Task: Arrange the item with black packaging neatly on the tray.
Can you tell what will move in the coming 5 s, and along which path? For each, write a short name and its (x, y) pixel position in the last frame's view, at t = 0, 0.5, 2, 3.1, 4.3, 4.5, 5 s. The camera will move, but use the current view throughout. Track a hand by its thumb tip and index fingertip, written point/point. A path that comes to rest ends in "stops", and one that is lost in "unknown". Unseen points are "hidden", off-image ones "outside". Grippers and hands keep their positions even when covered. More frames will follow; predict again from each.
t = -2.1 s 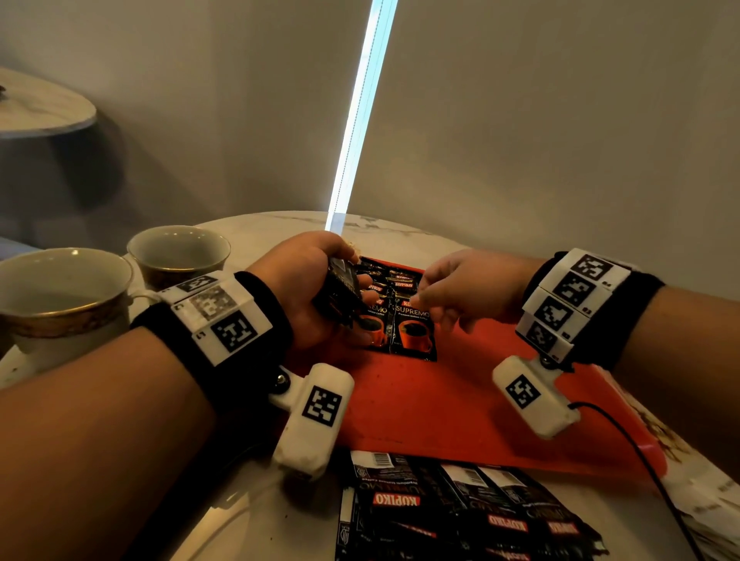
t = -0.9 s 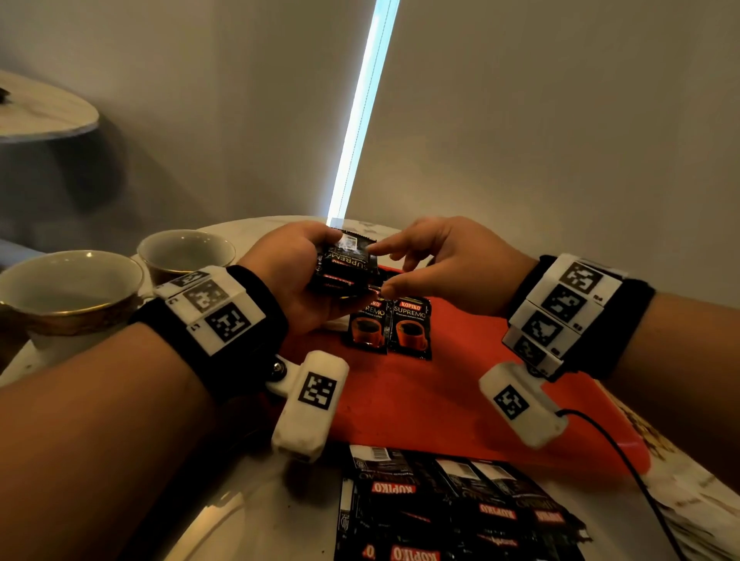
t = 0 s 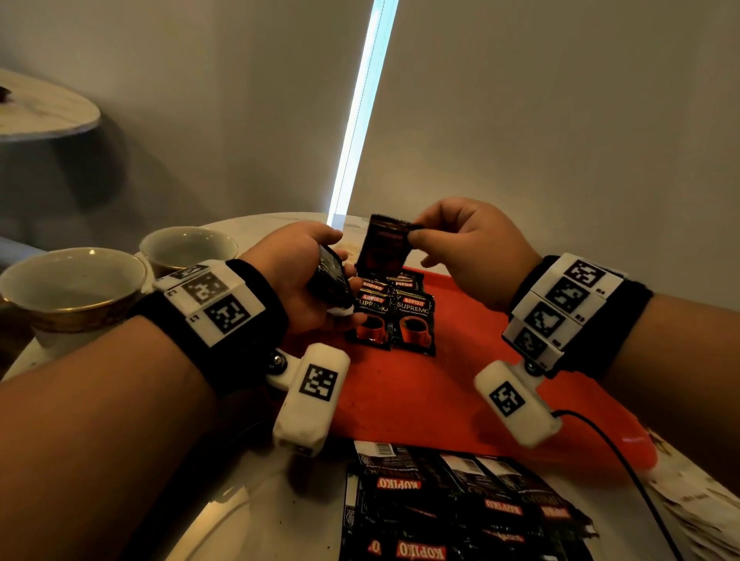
black Kopiko coffee sachet: (332, 281) (332, 280) (340, 290) (350, 269) (340, 283) stops
black Kopiko coffee sachet: (385, 246) (388, 313) (409, 321) (416, 325) hidden hidden hidden
black Kopiko coffee sachet: hidden hidden hidden (352, 257) (423, 327) stops
left hand: (345, 238)/(354, 256) (347, 247)/(356, 260) (357, 258)/(370, 269) (341, 244)/(366, 249) (347, 251)/(363, 265) (348, 254)/(363, 265) (350, 256)/(366, 269)
right hand: (411, 236)/(411, 233) (410, 294)/(402, 284) (411, 346)/(431, 339) (383, 296)/(374, 252) (442, 305)/(434, 296) (440, 310)/(433, 301) (438, 311)/(436, 300)

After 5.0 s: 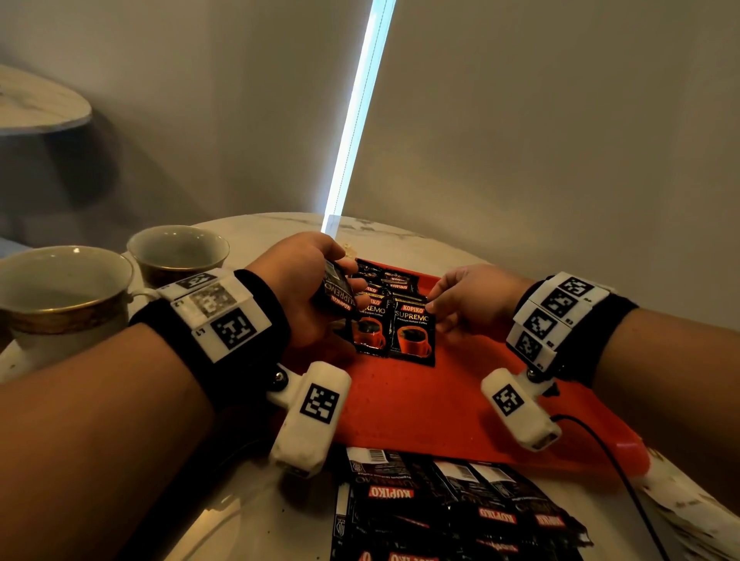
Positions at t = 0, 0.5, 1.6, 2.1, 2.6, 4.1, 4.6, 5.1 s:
black Kopiko coffee sachet: (336, 289) (336, 289) (344, 274) (351, 258) (379, 275) (377, 325) (369, 334) (368, 334)
left hand: (344, 258)/(360, 271) (344, 257)/(361, 271) (335, 249)/(361, 251) (339, 250)/(359, 254) (377, 247)/(376, 259) (368, 250)/(353, 262) (369, 263)/(355, 277) (369, 263)/(359, 278)
right hand: (433, 314)/(431, 303) (434, 312)/(431, 304) (392, 285)/(392, 257) (378, 267)/(372, 259) (408, 256)/(405, 263) (393, 293)/(385, 295) (376, 299)/(372, 296) (384, 290)/(384, 292)

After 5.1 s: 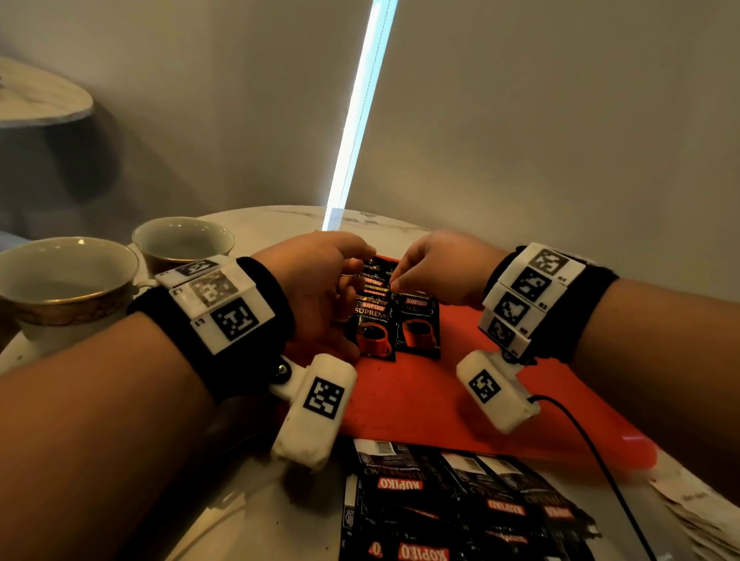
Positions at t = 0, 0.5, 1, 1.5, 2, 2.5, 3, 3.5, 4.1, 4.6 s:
stack of black coffee sachets: hidden outside outside outside (558, 560) (547, 541) (616, 425) (490, 257) (417, 281) (387, 261)
left hand: (375, 255)/(365, 271) (373, 225)/(363, 239) (384, 240)/(374, 258) (383, 246)/(375, 266) (386, 247)/(380, 269) (387, 248)/(383, 268) (390, 237)/(387, 258) (515, 236)/(509, 282) (429, 220)/(463, 257) (407, 223)/(413, 243)
right hand: (390, 283)/(390, 285) (496, 343)/(474, 350) outside/(494, 470) outside/(543, 524) outside/(549, 536) outside/(563, 545) (654, 453)/(635, 451) (512, 268)/(482, 256) (430, 354)/(439, 235) outside/(467, 487)

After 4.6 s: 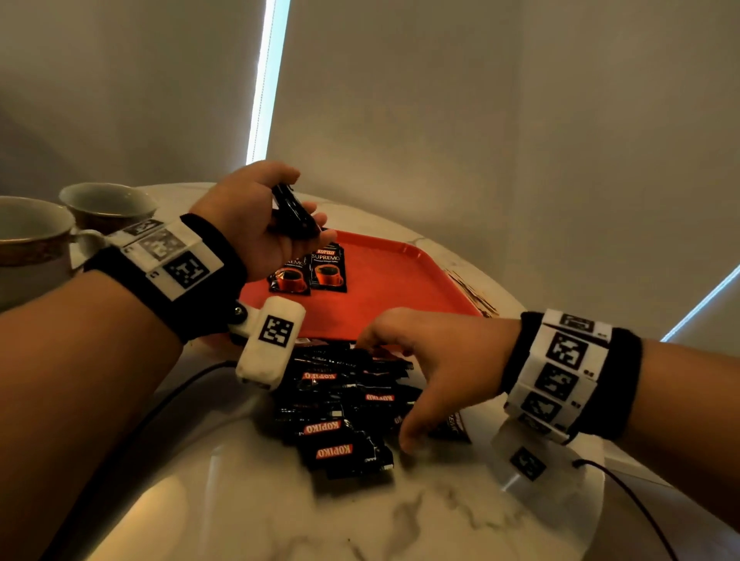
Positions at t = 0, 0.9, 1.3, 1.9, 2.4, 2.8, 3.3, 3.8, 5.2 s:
stack of black coffee sachets: (294, 213) (291, 223) (289, 228) (322, 225) (325, 217) (331, 217) (290, 200) stops
bunch of black coffee sachets: (382, 391) (394, 349) (420, 334) (387, 179) (339, 212) hidden hidden hidden hidden
black Kopiko coffee sachet: (449, 428) (449, 428) (449, 428) (449, 428) (449, 428) (449, 428) (426, 412) (440, 387) hidden
left hand: (303, 178)/(310, 194) (290, 182)/(307, 194) (292, 178)/(311, 198) (319, 161)/(351, 190) (338, 182)/(357, 201) (348, 184)/(372, 212) (289, 163)/(303, 171) (313, 172)/(315, 190) (303, 171)/(325, 190)
right hand: (394, 433)/(357, 350) (408, 350)/(383, 338) (432, 331)/(418, 317) (398, 193)/(395, 176) (326, 242)/(349, 184) (325, 262)/(357, 220) (420, 415)/(398, 376) (421, 393)/(416, 379) (330, 247)/(345, 223)

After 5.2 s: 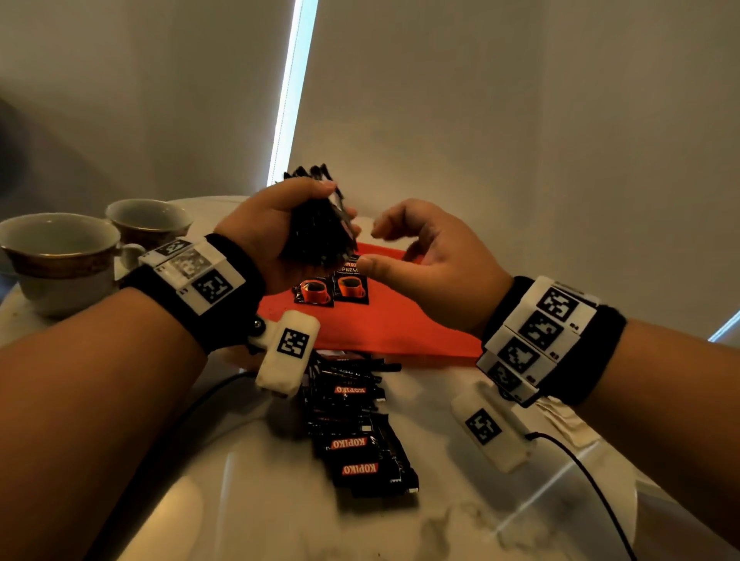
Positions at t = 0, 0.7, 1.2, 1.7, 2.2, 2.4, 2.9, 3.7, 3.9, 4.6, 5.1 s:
stack of black coffee sachets: (318, 222) (301, 225) (301, 226) (302, 228) (305, 230) (306, 231) (319, 232) (336, 243) (320, 235) (286, 230) (292, 247)
pair of black coffee sachets: hidden hidden hidden (382, 368) (415, 307) (410, 249) (342, 212) hidden hidden hidden hidden
black Kopiko coffee sachet: hidden hidden hidden hidden hidden hidden hidden hidden (383, 214) (386, 250) (366, 278)
left hand: (333, 189)/(352, 207) (317, 193)/(333, 210) (315, 194)/(332, 214) (316, 196)/(327, 208) (319, 194)/(331, 211) (320, 197)/(333, 211) (331, 191)/(353, 210) (348, 210)/(366, 219) (340, 200)/(354, 205) (303, 198)/(310, 215) (306, 215)/(313, 234)
right hand: (360, 263)/(374, 240) (359, 427)/(311, 374) (399, 476)/(334, 363) (410, 376)/(385, 366) (447, 311)/(446, 308) (440, 250)/(448, 251) (354, 243)/(359, 243) (362, 262)/(360, 221) (387, 247)/(364, 204) (383, 264)/(377, 256) (371, 289)/(371, 283)

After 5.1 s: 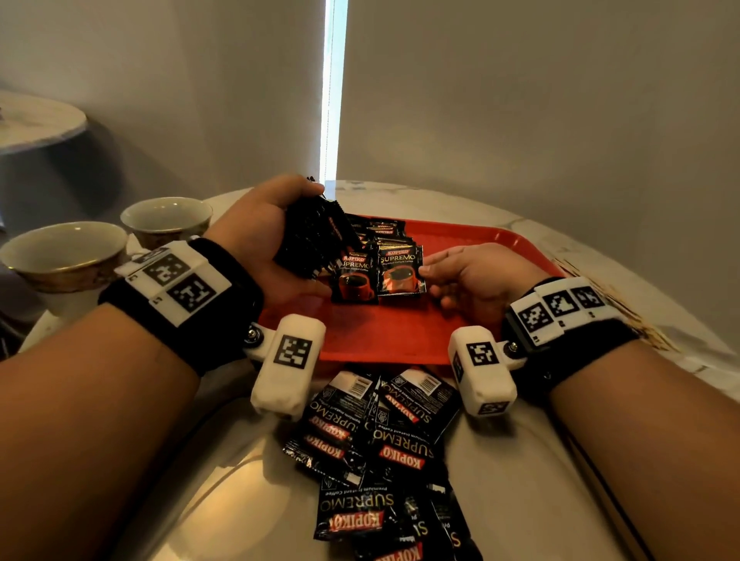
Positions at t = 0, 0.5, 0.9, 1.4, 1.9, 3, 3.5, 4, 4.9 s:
stack of black coffee sachets: (314, 235) (314, 234) (315, 234) (317, 226) (329, 216) (317, 220) (308, 219) (318, 242) (318, 245)
black Kopiko coffee sachet: hidden hidden hidden hidden (347, 177) (386, 246) (367, 246) (353, 286) (354, 288)
left hand: (328, 192)/(339, 216) (328, 192)/(340, 212) (328, 192)/(342, 209) (327, 181)/(346, 198) (332, 181)/(370, 188) (334, 176)/(358, 195) (329, 180)/(347, 192) (337, 199)/(353, 223) (337, 206)/(350, 225)
right hand: (423, 277)/(422, 269) (422, 276)/(423, 273) (422, 272)/(424, 271) (437, 241)/(435, 241) (385, 229)/(379, 154) (398, 229)/(400, 230) (382, 233)/(372, 236) (374, 255)/(364, 267) (378, 234)/(371, 249)

